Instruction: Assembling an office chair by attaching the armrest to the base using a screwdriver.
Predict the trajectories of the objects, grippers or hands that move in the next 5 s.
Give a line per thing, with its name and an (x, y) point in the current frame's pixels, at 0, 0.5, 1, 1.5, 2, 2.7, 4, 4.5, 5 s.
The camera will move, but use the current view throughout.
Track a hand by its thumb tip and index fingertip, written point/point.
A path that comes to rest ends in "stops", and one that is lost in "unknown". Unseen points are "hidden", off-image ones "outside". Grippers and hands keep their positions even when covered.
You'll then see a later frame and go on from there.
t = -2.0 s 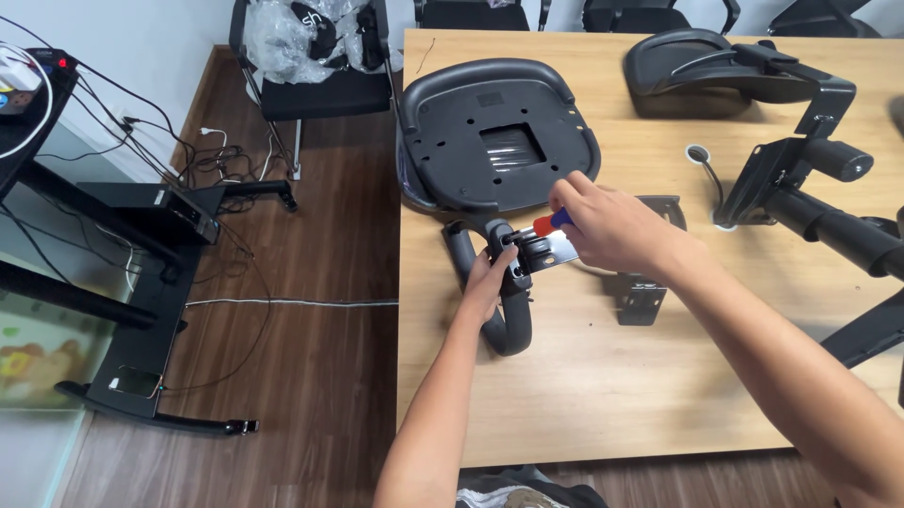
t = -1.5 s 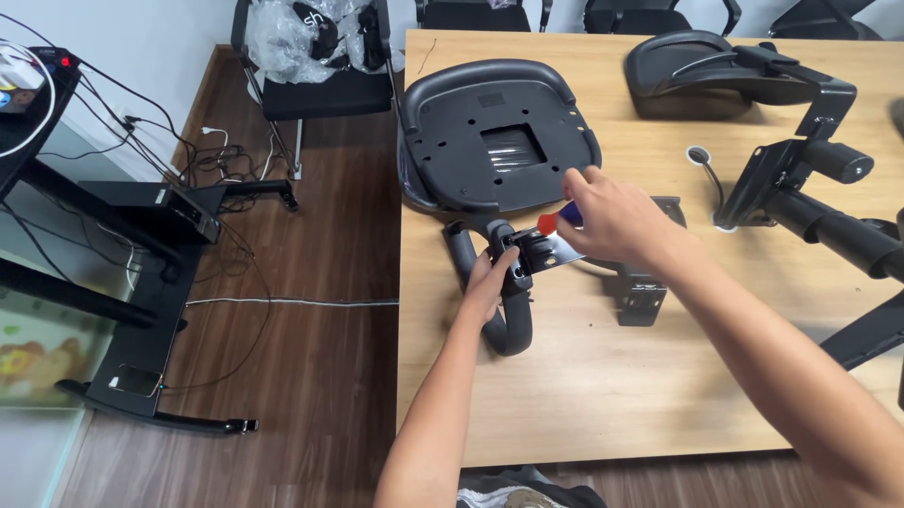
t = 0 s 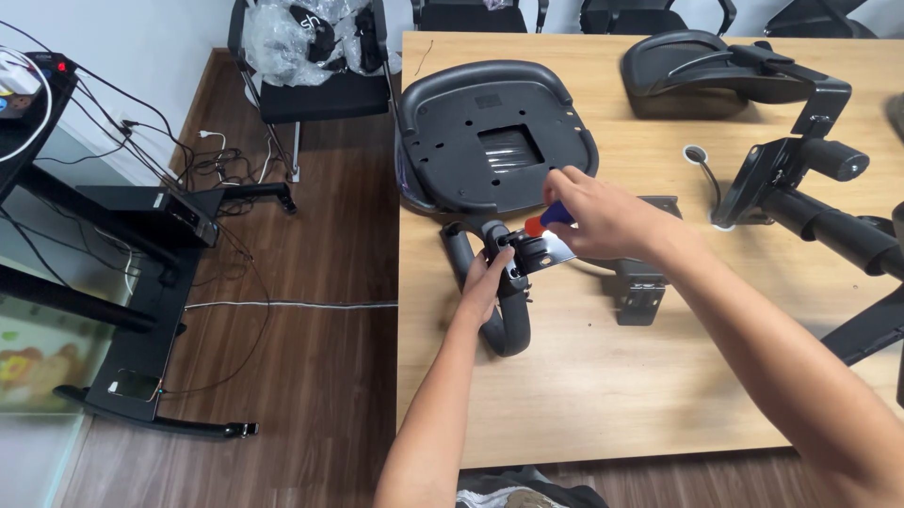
orange and blue screwdriver: (535, 226) (548, 222) (544, 224) (539, 223) (533, 223) (537, 224) (543, 225) (559, 227) (556, 228)
left hand: (510, 248)/(509, 247) (516, 250)/(516, 251) (515, 251)/(513, 249) (516, 250)/(515, 250) (515, 251)/(512, 248) (512, 249)/(511, 246) (525, 253)/(523, 250) (537, 258)/(533, 257) (530, 255)/(530, 256)
right hand: (556, 230)/(554, 197) (566, 208)/(585, 190) (549, 191)/(574, 201) (541, 187)/(565, 191) (539, 222)/(536, 202) (548, 227)/(545, 205) (531, 212)/(541, 206) (564, 222)/(570, 204) (564, 228)/(569, 201)

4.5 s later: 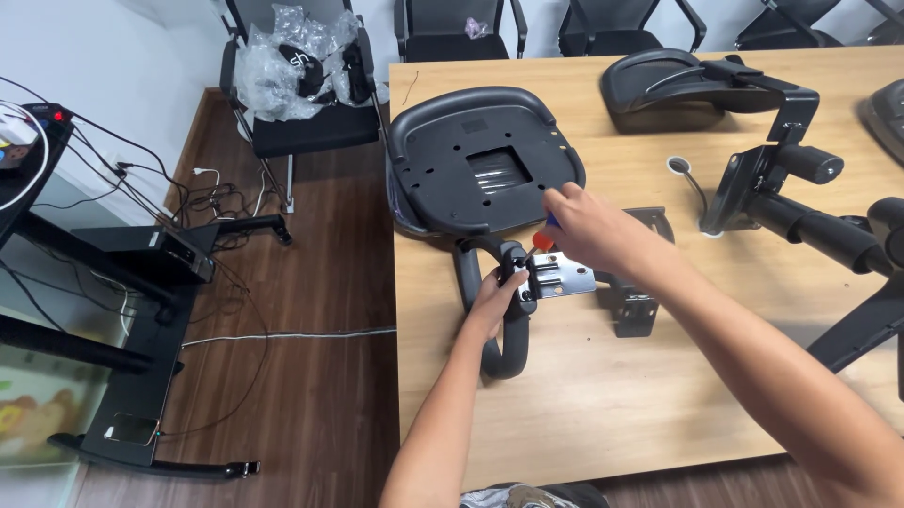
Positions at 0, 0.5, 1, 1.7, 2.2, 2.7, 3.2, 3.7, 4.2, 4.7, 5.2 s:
orange and blue screwdriver: (544, 240) (541, 242) (533, 246) (533, 243) (539, 247) (535, 246) (544, 242) (537, 245) (541, 249) (546, 248) (576, 260)
left hand: (527, 271)/(523, 270) (520, 268)/(520, 269) (518, 268)/(517, 266) (514, 268)/(516, 267) (522, 271)/(522, 270) (520, 269)/(521, 269) (522, 272)/(524, 269) (519, 269)/(522, 268) (521, 271)/(523, 273) (525, 272)/(526, 273) (545, 278)/(542, 276)
right hand: (549, 235)/(554, 217) (548, 241)/(552, 214) (546, 250)/(544, 221) (541, 252)/(552, 229) (531, 246)/(561, 233) (531, 244)/(551, 234) (555, 247)/(556, 224) (530, 247)/(564, 233) (546, 258)/(568, 241) (551, 257)/(573, 241) (571, 269)/(603, 262)

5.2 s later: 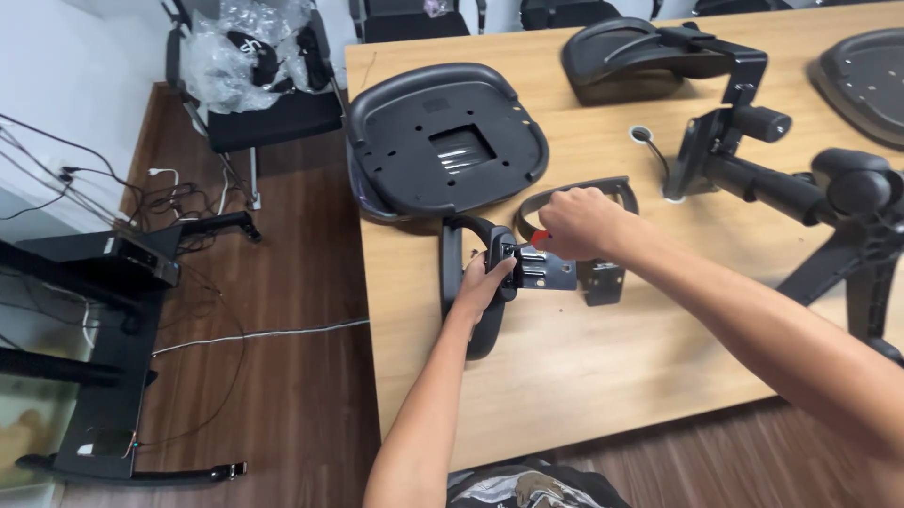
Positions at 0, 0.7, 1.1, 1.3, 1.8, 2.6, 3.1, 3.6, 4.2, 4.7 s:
orange and blue screwdriver: (540, 238) (663, 259) (705, 273) (699, 272) (673, 270) (643, 275) (642, 266) (635, 255) (642, 245) (596, 227)
black loop armrest with bracket: (486, 279) (532, 269) (578, 237) (592, 217) (597, 212) (589, 214) (600, 201) (535, 239) (489, 258) (484, 277)
black loop armrest with bracket: (593, 226) (593, 226) (593, 226) (593, 226) (593, 226) (593, 226) (593, 226) (593, 226) (600, 231) (600, 267)
left hand: (514, 259)/(511, 257) (584, 265)/(568, 263) (628, 279)/(610, 252) (627, 269)/(614, 244) (619, 268)/(612, 246) (606, 259)/(598, 248) (612, 247)/(611, 225) (545, 232)/(539, 219) (473, 233)/(485, 234) (488, 260)/(493, 257)
right hand: (536, 247)/(566, 237) (666, 266)/(685, 266) (709, 277)/(726, 286) (699, 275)/(709, 285) (672, 272)/(676, 291) (642, 276)/(643, 291) (639, 270)/(643, 271) (605, 258)/(621, 275) (610, 252)/(622, 258) (592, 246)/(614, 231)

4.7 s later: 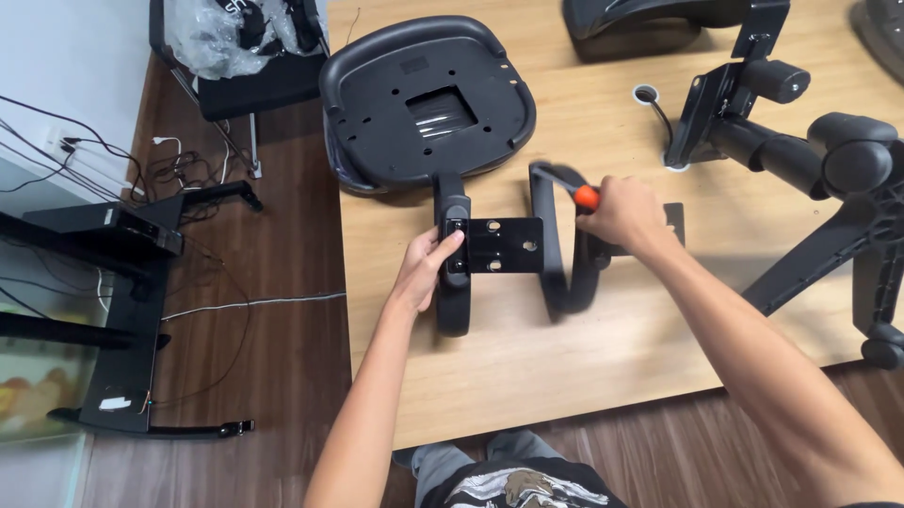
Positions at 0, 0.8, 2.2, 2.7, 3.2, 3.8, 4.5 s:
orange and blue screwdriver: (585, 198) (561, 210) (618, 187) (650, 221) (636, 197) (529, 267) (532, 271)
black loop armrest with bracket: (458, 251) (452, 266) (459, 266) (452, 257) (460, 267) stops
black loop armrest with bracket: (579, 243) (562, 266) (565, 243) (579, 218) (571, 213) stops
left hand: (460, 234)/(469, 230) (457, 250)/(466, 243) (467, 251)/(475, 248) (479, 262)/(473, 248) (484, 270)/(477, 254) (482, 265)/(481, 246) (488, 266)/(482, 239)
right hand: (579, 218)/(605, 201) (562, 235)/(584, 221) (597, 215)/(613, 203) (625, 224)/(628, 234) (631, 203)/(639, 226) (536, 281)/(545, 260) (537, 282)/(549, 265)

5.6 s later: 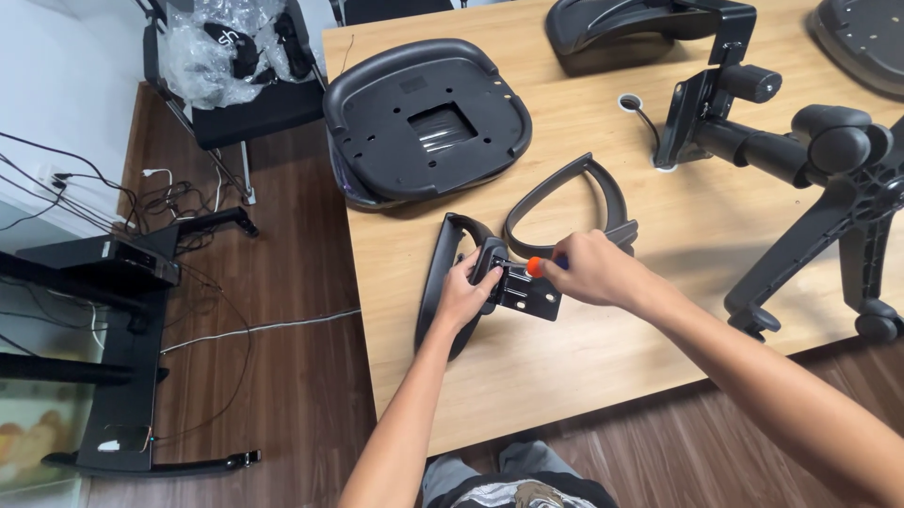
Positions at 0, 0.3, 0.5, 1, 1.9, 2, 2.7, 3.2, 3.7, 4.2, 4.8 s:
orange and blue screwdriver: (537, 267) (535, 266) (537, 262) (522, 255) (515, 245) (524, 249) (513, 237) (514, 235) (517, 230) (505, 231) (501, 228)
left hand: (499, 270)/(492, 245) (501, 274)/(484, 247) (499, 275)/(484, 247) (491, 267)/(492, 251) (499, 267)/(499, 249) (499, 269)/(497, 248) (493, 259)/(493, 242) (493, 259)/(492, 241) (492, 258)/(491, 242) stops
right hand: (543, 264)/(559, 263) (539, 262)/(557, 267) (542, 273)/(553, 262) (544, 258)/(540, 237) (522, 253)/(515, 224) (523, 247)/(556, 228) (529, 256)/(509, 223) (500, 246)/(504, 206) (512, 224)/(525, 189) (510, 222)/(526, 204) (516, 237)/(501, 216)

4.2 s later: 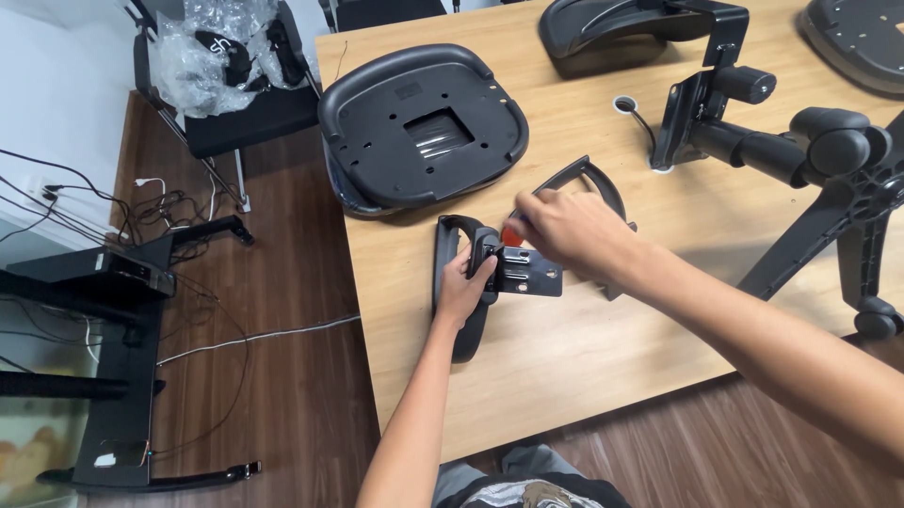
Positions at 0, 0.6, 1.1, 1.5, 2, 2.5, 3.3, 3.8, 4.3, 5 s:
orange and blue screwdriver: (513, 234) (509, 231) (512, 229) (511, 225) (512, 223) (512, 220) (518, 219) (556, 235) (546, 226) (517, 256)
left hand: (495, 258)/(495, 243) (494, 256)/(493, 241) (494, 256)/(491, 238) (495, 255)/(490, 237) (494, 256)/(489, 237) (495, 255)/(489, 236) (494, 251)/(487, 233) (508, 253)/(494, 233) (514, 256)/(499, 233) (519, 266)/(499, 234)
right hand: (517, 225)/(533, 206) (525, 240)/(510, 220) (527, 238)/(508, 216) (526, 236)/(507, 219) (524, 230)/(507, 205) (498, 228)/(495, 195) (536, 222)/(515, 206) (555, 245)/(573, 233) (550, 244)/(548, 218) (528, 266)/(520, 246)

